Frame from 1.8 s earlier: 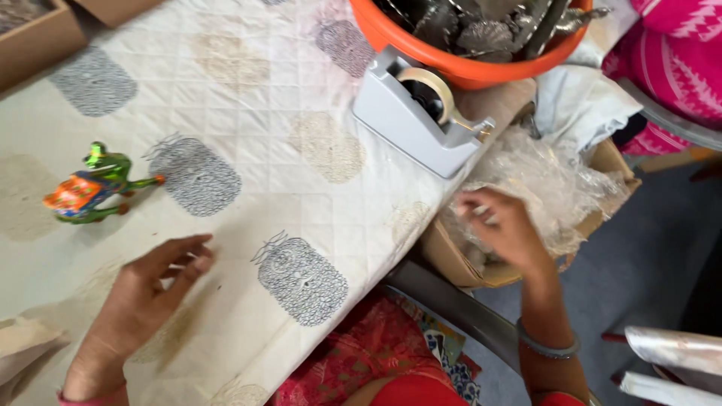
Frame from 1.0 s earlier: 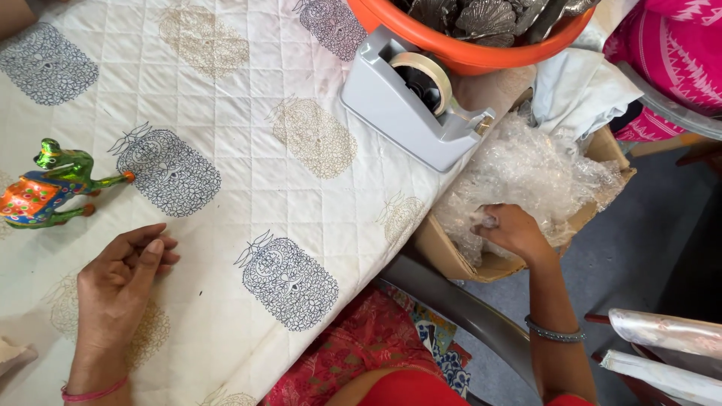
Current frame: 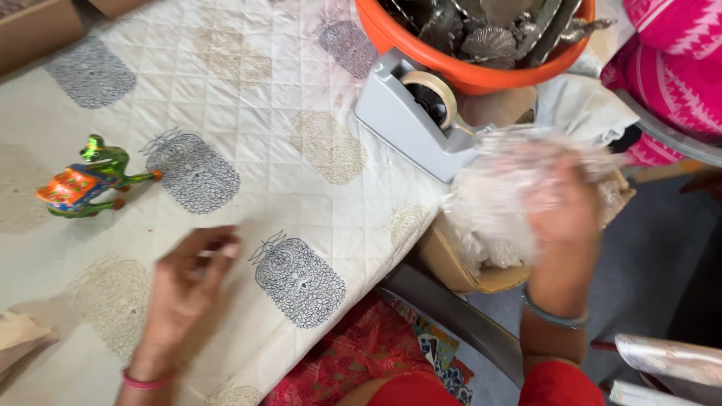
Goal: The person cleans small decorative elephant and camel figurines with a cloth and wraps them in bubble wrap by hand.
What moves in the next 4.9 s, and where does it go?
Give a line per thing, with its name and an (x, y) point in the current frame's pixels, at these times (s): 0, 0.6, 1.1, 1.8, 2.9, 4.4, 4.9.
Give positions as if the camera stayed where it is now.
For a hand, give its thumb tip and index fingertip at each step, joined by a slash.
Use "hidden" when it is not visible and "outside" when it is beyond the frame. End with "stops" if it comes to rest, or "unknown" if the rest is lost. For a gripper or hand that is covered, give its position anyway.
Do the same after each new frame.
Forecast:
clear bubble wrap sheet: (508, 192) (205, 206) (181, 234) (180, 252) (193, 245) (198, 239) (175, 242)
left hand: (231, 250)/(227, 231) (165, 241)/(165, 226) (109, 244)/(116, 236) (110, 249)/(114, 237) (97, 256)/(91, 249) (151, 252)/(55, 225) (83, 264)/(52, 222)
right hand: (564, 157)/(532, 152) (184, 147)/(172, 148) (176, 172)/(178, 119) (173, 233)/(153, 210) (203, 224)/(174, 202) (207, 178)/(185, 134) (190, 145)/(185, 136)

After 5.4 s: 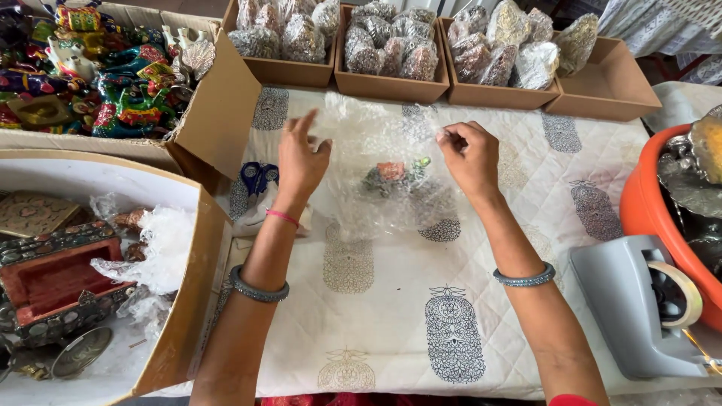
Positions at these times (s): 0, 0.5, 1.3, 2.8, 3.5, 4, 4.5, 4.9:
green and orange camel figurine: (394, 176) (396, 177) (393, 176) (397, 232) (406, 230) stops
clear bubble wrap sheet: (389, 164) (405, 170) (407, 193) (404, 242) (422, 239) (421, 238) (426, 243) (420, 241)
left hand: (326, 142)/(318, 108) (401, 183)/(391, 141) (394, 195)/(373, 145) (372, 217)/(356, 196) (399, 255)/(400, 220) stops
right hand: (440, 135)/(443, 135) (436, 147)/(439, 142) (401, 171)/(397, 149) (435, 247)/(439, 216) (490, 242)/(472, 204) (455, 265)/(455, 247) (466, 251)/(464, 218) (452, 259)/(443, 250)

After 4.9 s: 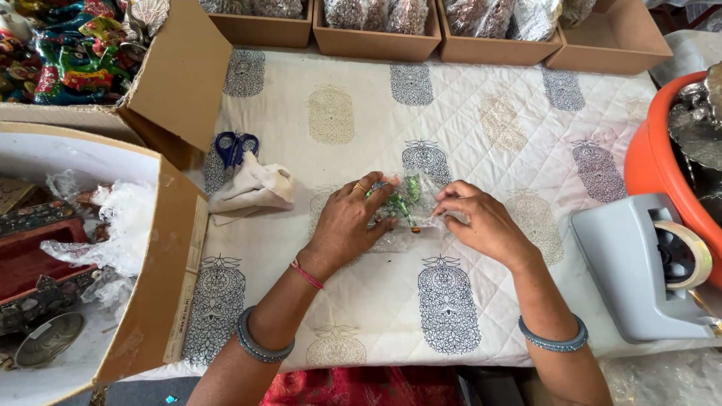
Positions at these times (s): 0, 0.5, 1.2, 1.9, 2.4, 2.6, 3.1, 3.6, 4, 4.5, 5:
green and orange camel figurine: (400, 198) (403, 202) (399, 193) (392, 191) (384, 190) stops
clear bubble wrap sheet: (411, 209) (405, 211) (406, 209) (400, 209) (402, 204) (405, 204) (406, 206) (401, 207) (397, 210) (395, 207) (390, 202)
left hand: (392, 224)/(390, 185) (388, 220)/(391, 180) (399, 207)/(386, 170) (398, 208)/(402, 180) (383, 207)/(388, 191) (386, 210)/(391, 193) (387, 212)/(394, 196) (387, 208)/(393, 194) (391, 208)/(395, 192) (385, 204)/(389, 191) (377, 200)/(384, 178)
right hand: (445, 226)/(436, 217) (419, 248)/(416, 234) (423, 218)/(419, 204) (415, 214)/(420, 198) (453, 188)/(456, 161) (432, 193)/(439, 159) (417, 205)/(405, 184) (424, 214)/(417, 198) (415, 219)/(418, 209) (414, 226)/(417, 201) (401, 228)/(395, 215)

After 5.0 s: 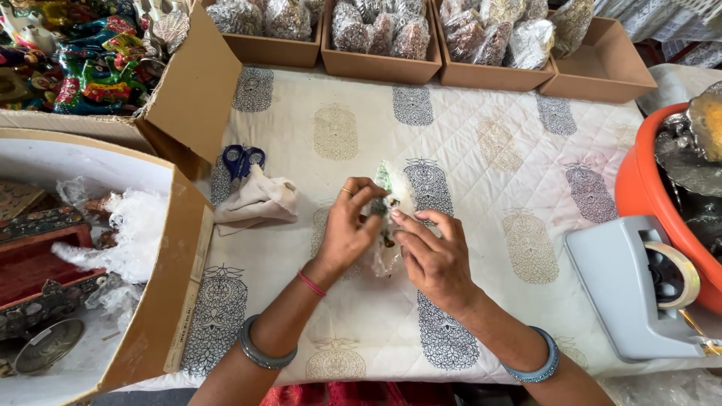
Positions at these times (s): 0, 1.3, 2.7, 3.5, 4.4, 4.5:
green and orange camel figurine: (386, 208) (386, 207) (397, 207) (402, 208) stops
left hand: (379, 214)/(385, 194) (394, 209)/(382, 190) (386, 219)/(392, 197) (387, 222)/(396, 201) (392, 206)/(390, 198) (405, 225)/(392, 196)
right hand: (402, 242)/(396, 229) (398, 242)/(409, 217) (417, 222)/(413, 206) (413, 222)/(414, 209) (421, 217)/(425, 207) (421, 218)/(426, 209)

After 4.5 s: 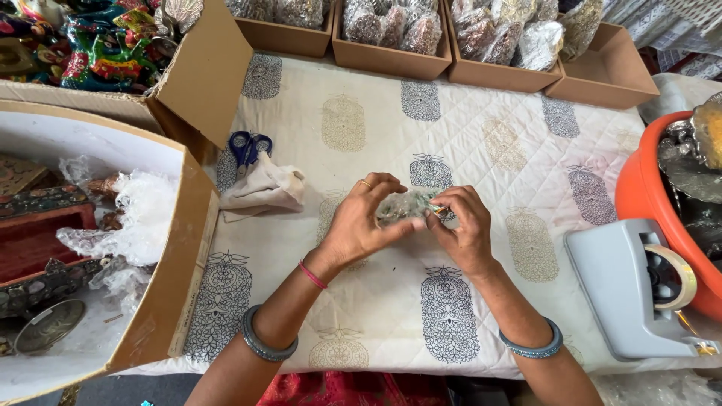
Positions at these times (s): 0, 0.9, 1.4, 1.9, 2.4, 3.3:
left hand: (413, 219)/(400, 189) (397, 216)/(402, 208) (363, 191)/(370, 177) (376, 212)/(379, 200) (380, 232)/(383, 201) (379, 229)/(400, 205)
right hand: (427, 213)/(433, 203) (428, 221)/(415, 205) (429, 217)/(420, 213) stops

